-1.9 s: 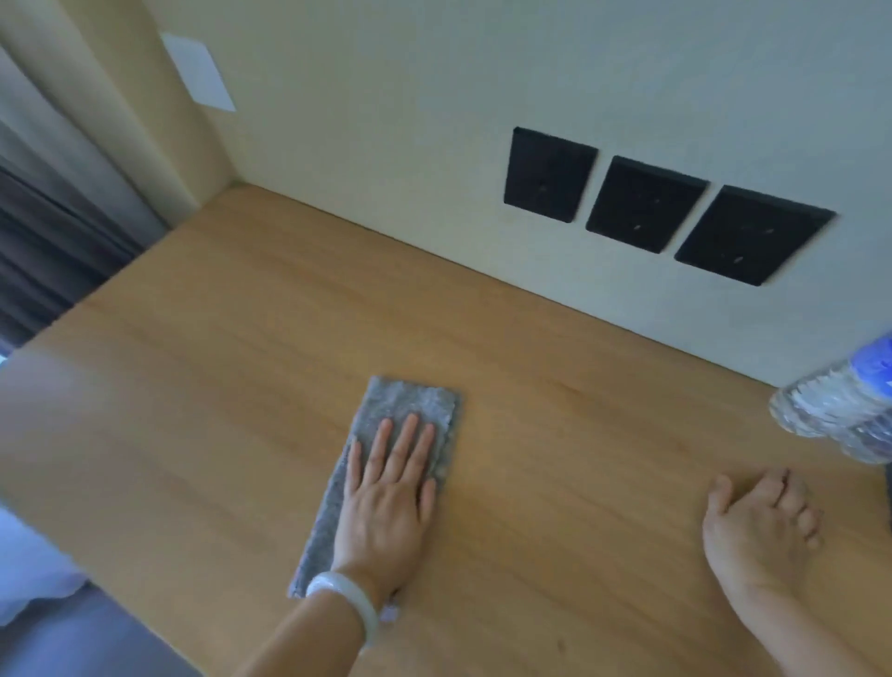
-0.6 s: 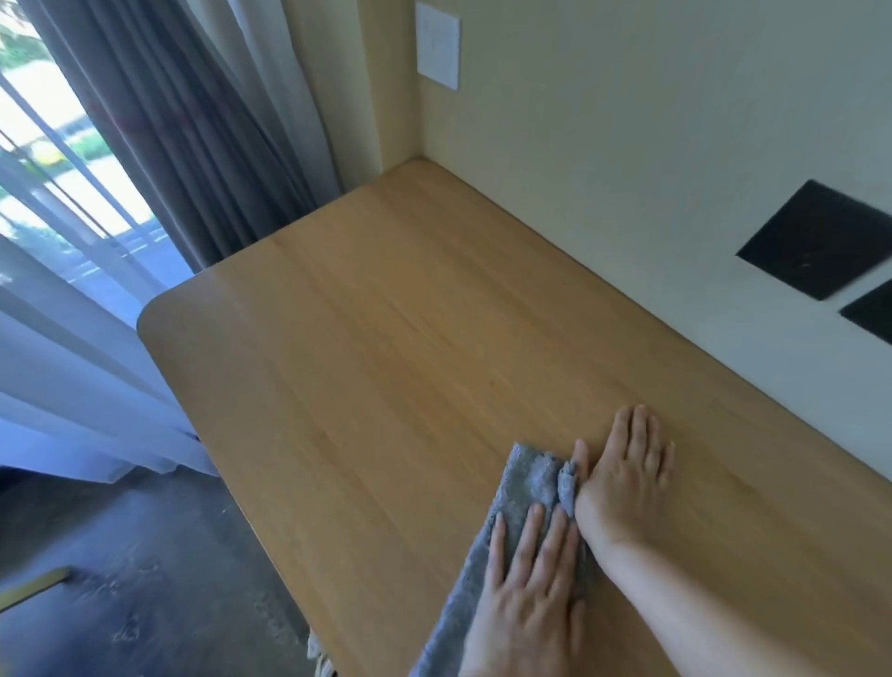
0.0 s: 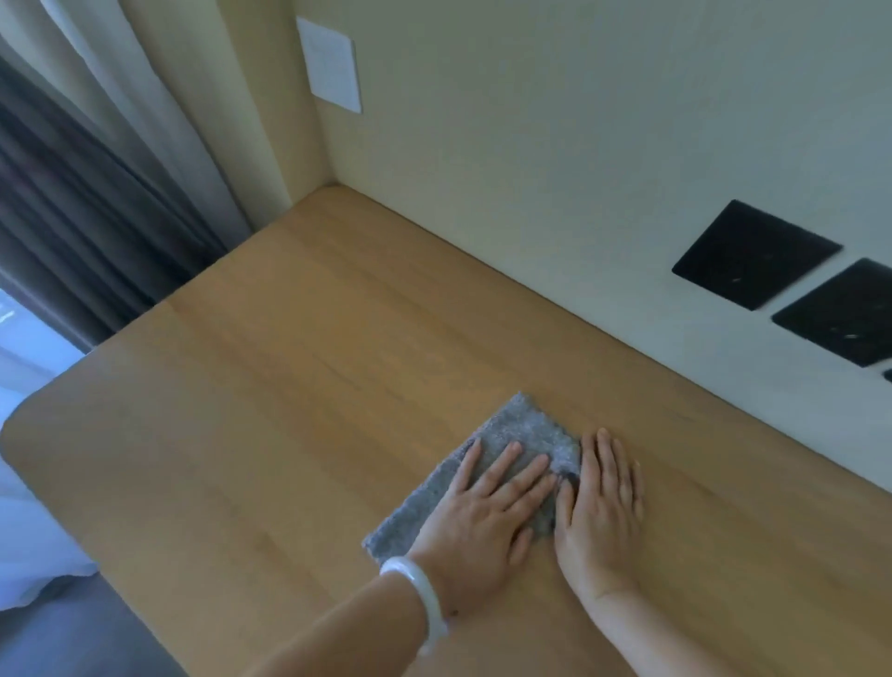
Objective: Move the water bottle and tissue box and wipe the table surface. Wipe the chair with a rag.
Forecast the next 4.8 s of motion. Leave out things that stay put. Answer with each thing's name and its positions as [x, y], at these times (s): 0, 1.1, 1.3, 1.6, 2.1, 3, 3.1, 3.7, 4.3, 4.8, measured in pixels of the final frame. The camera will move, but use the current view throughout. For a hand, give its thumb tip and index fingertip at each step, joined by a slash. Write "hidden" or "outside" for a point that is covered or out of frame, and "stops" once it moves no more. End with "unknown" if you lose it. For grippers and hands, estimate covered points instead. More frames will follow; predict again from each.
grey cleaning rag: [474, 491] [392, 345] [374, 257] [303, 292] [208, 362] [201, 303] [148, 349] [229, 489] [83, 562] outside
left hand: [532, 532]/[553, 478] [440, 362]/[461, 331] [412, 257]/[417, 227] [342, 277]/[331, 246] [257, 346]/[253, 305] [238, 276]/[233, 247] [189, 317]/[182, 285] [294, 509]/[304, 440] [5, 519]/[33, 510] outside
right hand: [567, 478]/[591, 442] [459, 352]/[489, 336] [448, 347]/[475, 323] [451, 348]/[479, 322] [442, 345]/[473, 317] [324, 307]/[359, 279] [326, 308]/[361, 279] [281, 407]/[293, 373] [103, 545]/[71, 552] outside

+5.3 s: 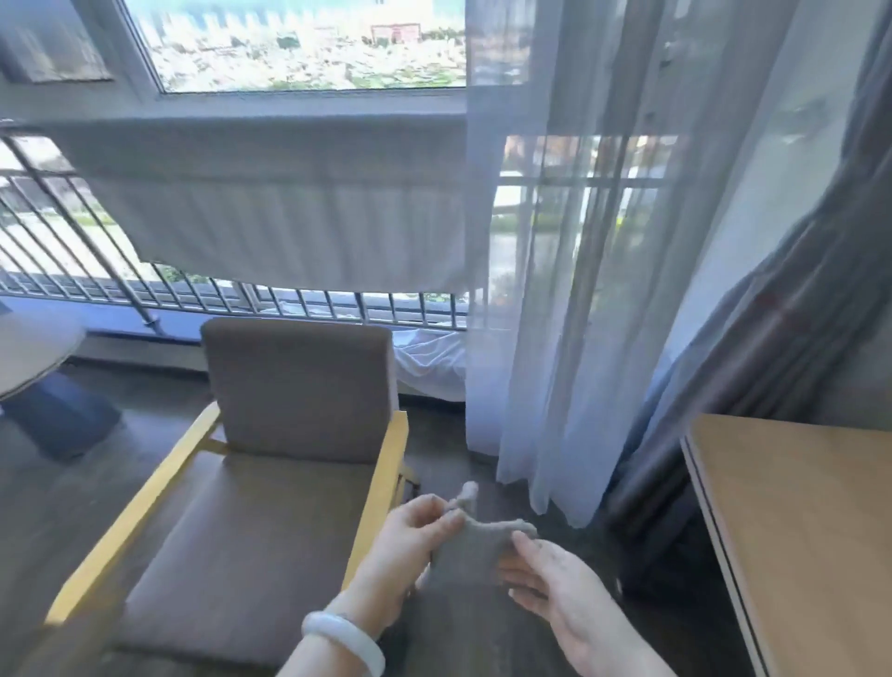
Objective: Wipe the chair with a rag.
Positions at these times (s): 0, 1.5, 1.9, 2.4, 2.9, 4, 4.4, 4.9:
grey cleaning rag: [485, 519] [364, 528] [389, 434] [393, 427] [386, 445] [348, 649] [358, 594] [370, 549]
left hand: [465, 517]/[458, 534] [251, 529]/[256, 517] [336, 494]/[345, 466] [344, 518]/[358, 472] [343, 527]/[359, 476] [338, 599]/[355, 522] [337, 596]/[358, 527] [341, 589]/[359, 529]
right hand: [511, 541]/[499, 557] [369, 521]/[364, 532] [381, 447]/[385, 433] [391, 432]/[395, 407] [374, 453]/[385, 434] [317, 664]/[356, 621] [339, 593]/[362, 562] [348, 550]/[371, 521]

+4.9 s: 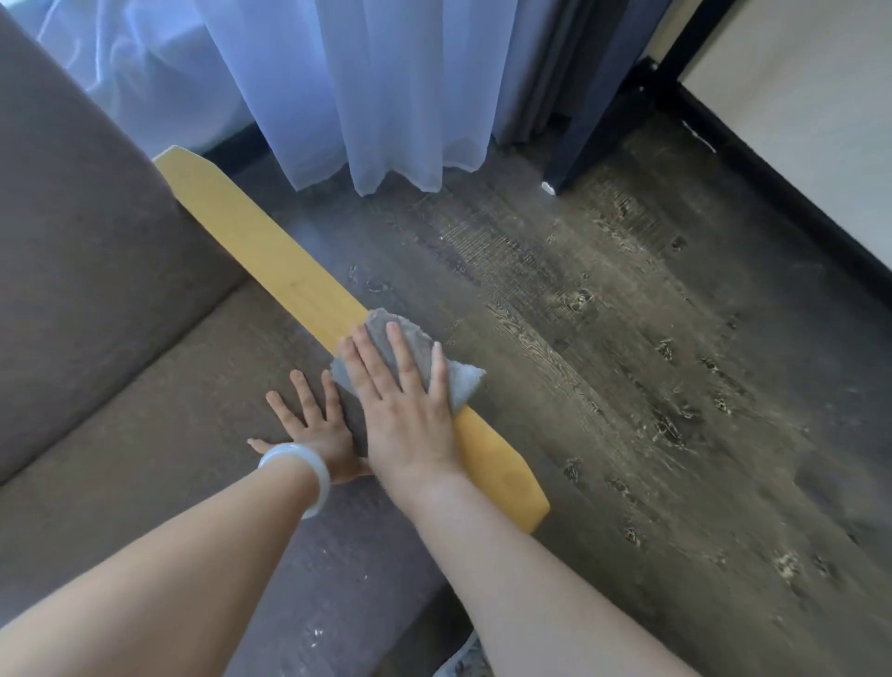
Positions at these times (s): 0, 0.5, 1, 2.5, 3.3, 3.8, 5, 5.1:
grey cleaning rag: [401, 363] [445, 399] [431, 393] [211, 197] [483, 455] [459, 425] [227, 202] [271, 247]
left hand: [388, 448]/[319, 377] [382, 445]/[311, 353] [307, 425]/[230, 334] [300, 426]/[237, 333] [323, 376]/[309, 339] [403, 402]/[403, 378] [273, 205]/[263, 183] [316, 248]/[305, 221]
right hand: [369, 402]/[358, 332] [419, 438]/[397, 373] [406, 400]/[402, 347] [215, 232]/[178, 161] [467, 519]/[471, 432] [427, 490]/[443, 397] [382, 302]/[388, 318] [390, 304]/[389, 316]

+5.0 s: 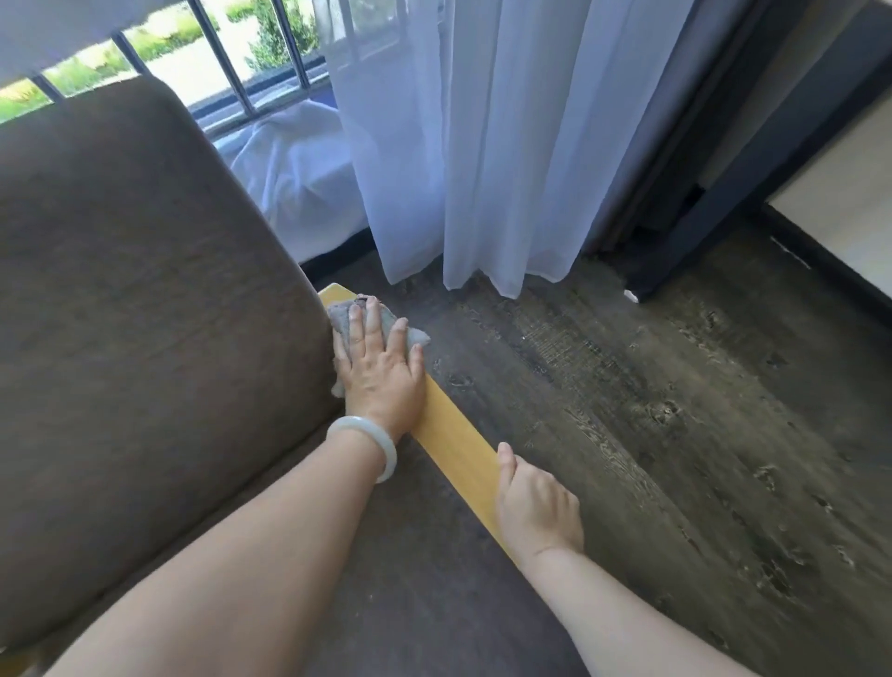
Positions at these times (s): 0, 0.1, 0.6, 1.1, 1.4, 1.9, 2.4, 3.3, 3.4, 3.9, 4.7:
grey cleaning rag: [374, 338] [409, 382] [537, 541] [576, 601] outside outside outside outside outside outside outside
left hand: [414, 344]/[403, 319] [451, 389]/[439, 357] [516, 557]/[514, 484] outside outside outside outside outside outside outside outside
right hand: [508, 445]/[502, 452] [514, 446]/[504, 450] [547, 523]/[540, 476] [580, 640]/[534, 570] outside outside outside outside outside outside outside

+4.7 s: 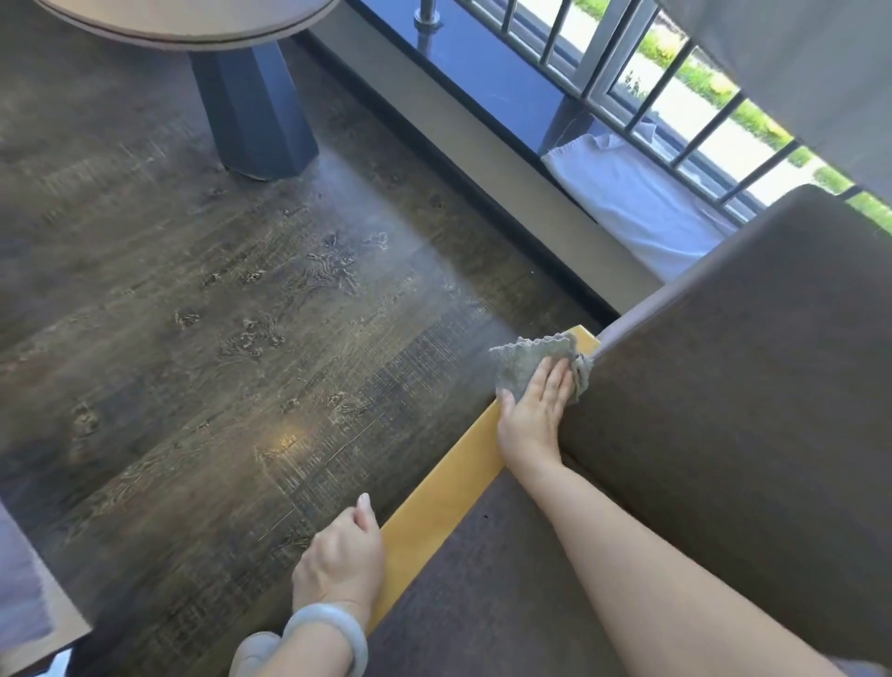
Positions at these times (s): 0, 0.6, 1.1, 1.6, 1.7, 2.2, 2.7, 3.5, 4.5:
grey cleaning rag: [538, 368] [537, 364] [445, 496] [425, 504] [394, 548] [357, 586] outside outside [453, 479]
left hand: [357, 495]/[367, 527] [356, 493]/[365, 521] [353, 497]/[367, 521] [473, 486]/[465, 433] [436, 536]/[427, 473] [436, 571]/[387, 507] outside/[271, 623] [357, 643]/[312, 573] [356, 506]/[363, 520]
right hand: [506, 387]/[555, 360] [504, 369]/[541, 333] [399, 514]/[461, 464] [507, 444]/[500, 379] [522, 446]/[502, 379] [500, 453]/[501, 382] [481, 456]/[483, 396] [410, 478]/[419, 455] [410, 525]/[424, 462]

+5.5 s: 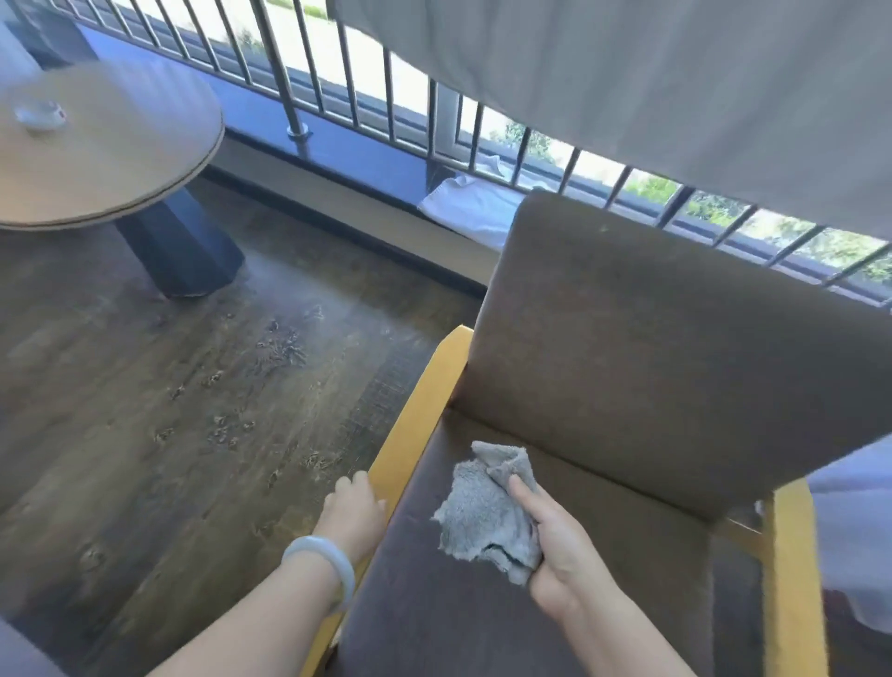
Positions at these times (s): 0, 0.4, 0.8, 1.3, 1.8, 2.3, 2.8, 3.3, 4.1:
grey cleaning rag: [488, 511] [674, 425] [801, 292] [629, 242] [790, 276] outside outside [789, 292] [653, 263]
left hand: [378, 493]/[366, 485] [548, 366]/[538, 352] [615, 271]/[621, 225] [539, 245]/[558, 182] [591, 263]/[620, 192] [678, 319]/[698, 233] [667, 316]/[698, 233] [654, 307]/[711, 223] [547, 242]/[611, 188]
right hand: [504, 481]/[493, 469] [682, 413]/[672, 398] [813, 259]/[791, 262] [626, 265]/[594, 229] [788, 286]/[785, 240] outside outside [800, 315]/[802, 270] [625, 287]/[648, 247]

